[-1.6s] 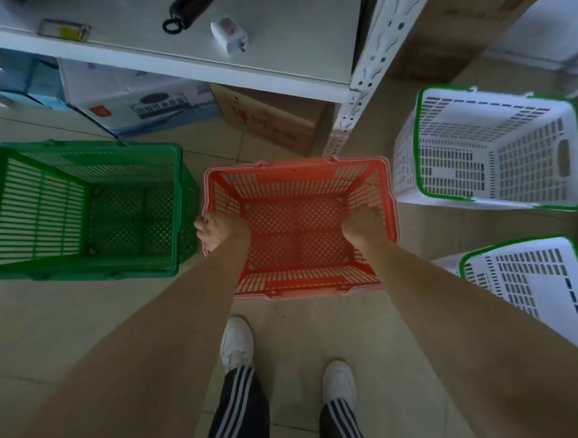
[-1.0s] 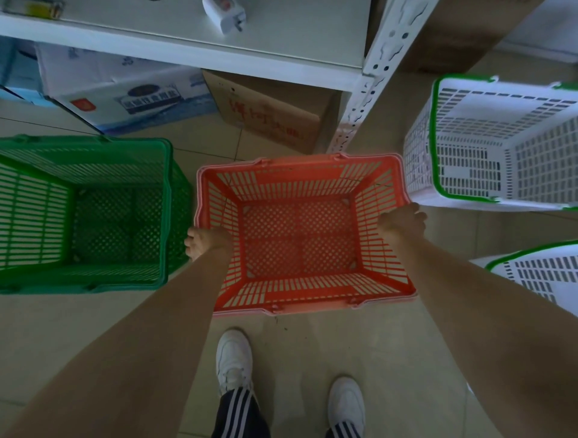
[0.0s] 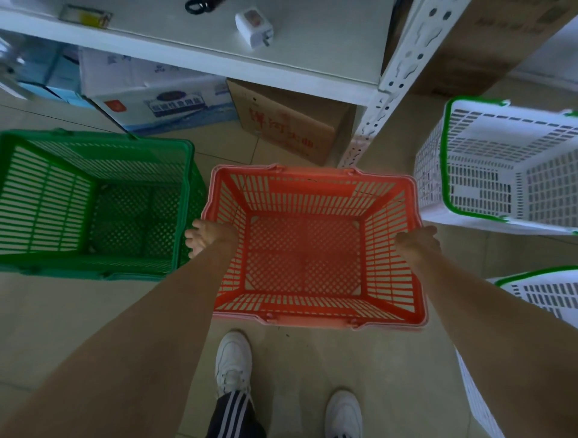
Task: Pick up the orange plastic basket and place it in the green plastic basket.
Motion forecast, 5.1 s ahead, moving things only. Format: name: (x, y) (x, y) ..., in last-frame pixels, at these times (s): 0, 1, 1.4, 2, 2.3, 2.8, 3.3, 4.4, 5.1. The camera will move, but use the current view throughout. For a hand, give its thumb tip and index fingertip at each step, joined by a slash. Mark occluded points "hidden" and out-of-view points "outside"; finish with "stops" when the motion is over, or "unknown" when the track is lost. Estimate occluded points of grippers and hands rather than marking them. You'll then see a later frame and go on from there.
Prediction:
orange plastic basket: (309, 248) (259, 236) (89, 186) outside outside (32, 193) (72, 202) (121, 208) (263, 218)
green plastic basket: (101, 208) (101, 208) (101, 208) (101, 208) (101, 208) (101, 208) (101, 208) (168, 226) (276, 236)
left hand: (222, 228)/(196, 229) (55, 162)/(82, 202) outside outside outside outside outside outside/(24, 206) (158, 170)/(173, 203)
right hand: (404, 234)/(434, 232) (485, 137)/(470, 187) (333, 8)/(354, 77) (121, 57)/(153, 91) (123, 94)/(158, 136) (171, 153)/(190, 177) (182, 178)/(197, 191) (228, 180)/(240, 200) (373, 198)/(378, 217)

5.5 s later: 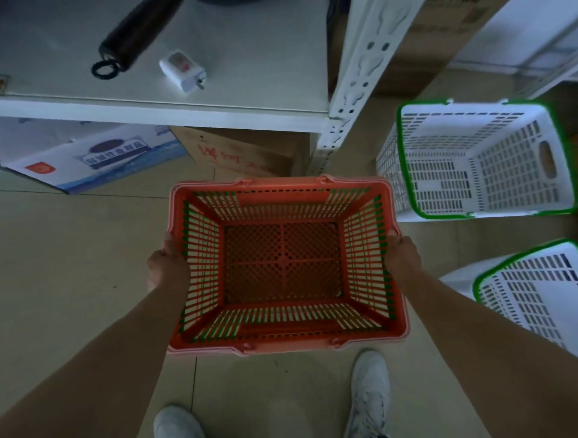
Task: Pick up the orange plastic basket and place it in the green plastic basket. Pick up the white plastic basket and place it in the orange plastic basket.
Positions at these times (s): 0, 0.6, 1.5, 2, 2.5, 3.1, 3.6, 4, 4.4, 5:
orange plastic basket: (285, 265) (241, 208) stops
green plastic basket: (285, 266) (450, 247) stops
white basket with green rim: (528, 298) (528, 298) (528, 298) (528, 298) (542, 345) (525, 341) (565, 334) outside (562, 278) (355, 242)
left hand: (165, 231)/(178, 258) (256, 201)/(245, 195) (533, 276)/(514, 277) (568, 303)/(560, 272) (540, 271)/(519, 240) (521, 266)/(496, 242) (537, 253)/(500, 230) (545, 232)/(496, 226) (491, 186)/(426, 181) (205, 198)/(156, 200)
right hand: (392, 228)/(391, 247) (400, 224)/(409, 223) (568, 302)/(541, 309) outside outside outside outside outside outside outside

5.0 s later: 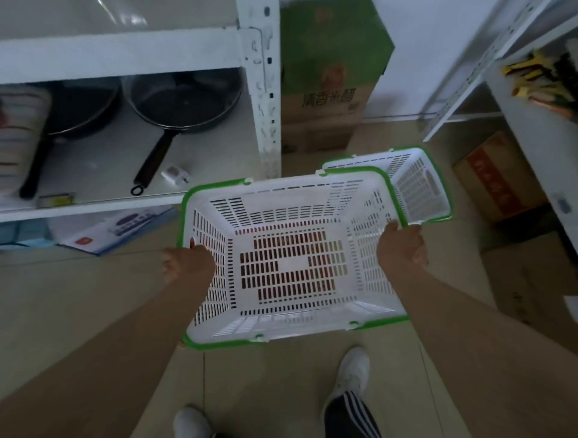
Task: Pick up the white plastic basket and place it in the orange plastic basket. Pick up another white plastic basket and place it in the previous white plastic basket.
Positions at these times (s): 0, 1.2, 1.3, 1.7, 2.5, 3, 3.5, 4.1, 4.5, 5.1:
white basket with green rim: (292, 259) (264, 283) (262, 283) (261, 284) (238, 280) stops
white basket with green rim: (402, 185) (402, 185) (402, 185) (402, 185) (402, 185) (402, 185) (402, 185) (380, 196) (386, 202) (406, 236)
left hand: (192, 247)/(169, 251) (181, 278)/(166, 287) (180, 276)/(168, 288) (182, 280)/(172, 290) (329, 223)/(328, 225) (354, 199)/(339, 198) (335, 192)/(317, 191) (333, 193)/(319, 195) (338, 194)/(325, 197) (351, 228)/(333, 230)

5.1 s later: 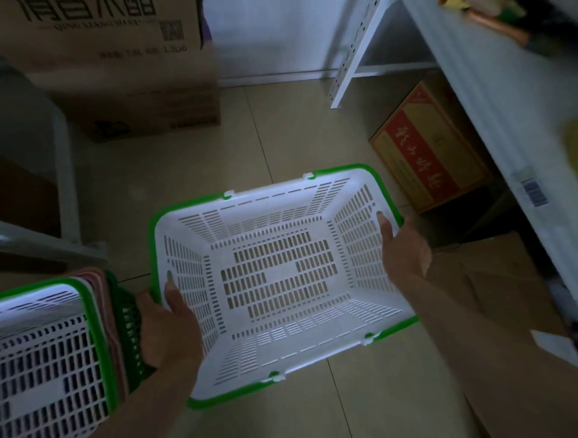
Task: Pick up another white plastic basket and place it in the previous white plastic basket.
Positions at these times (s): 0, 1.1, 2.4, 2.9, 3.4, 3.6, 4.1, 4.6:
orange plastic basket: (107, 330) hidden hidden hidden hidden hidden outside outside
white basket with green rim: (45, 370) (45, 370) hidden hidden hidden hidden (96, 367) (102, 371)
white basket with green rim: (282, 280) (313, 271) hidden outside outside outside outside outside
left hand: (169, 282)/(144, 285) outside unknown
right hand: (386, 215)/(405, 220) outside unknown

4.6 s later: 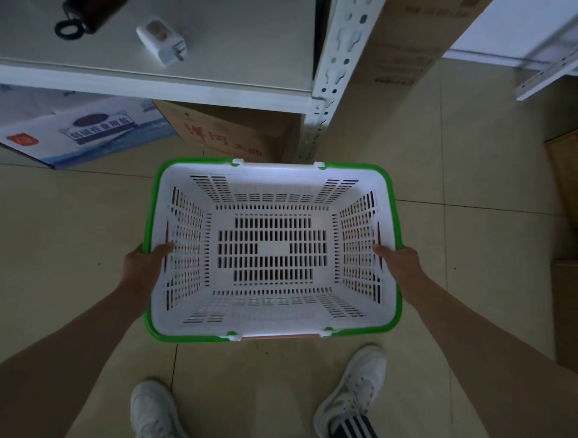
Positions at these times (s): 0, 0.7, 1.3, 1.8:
orange plastic basket: (274, 255) (403, 248) (487, 185) (457, 125)
white basket with green rim: (274, 252) (383, 245) (459, 189) (435, 136)
white basket with green rim: (274, 248) (403, 241) (488, 179) (458, 121)
left hand: (174, 244)/(170, 245) (309, 221)/(297, 224) (393, 150)/(381, 156) (378, 98)/(366, 108)
right hand: (374, 246)/(376, 251) (512, 249)/(507, 253) outside (551, 127)/(544, 139)

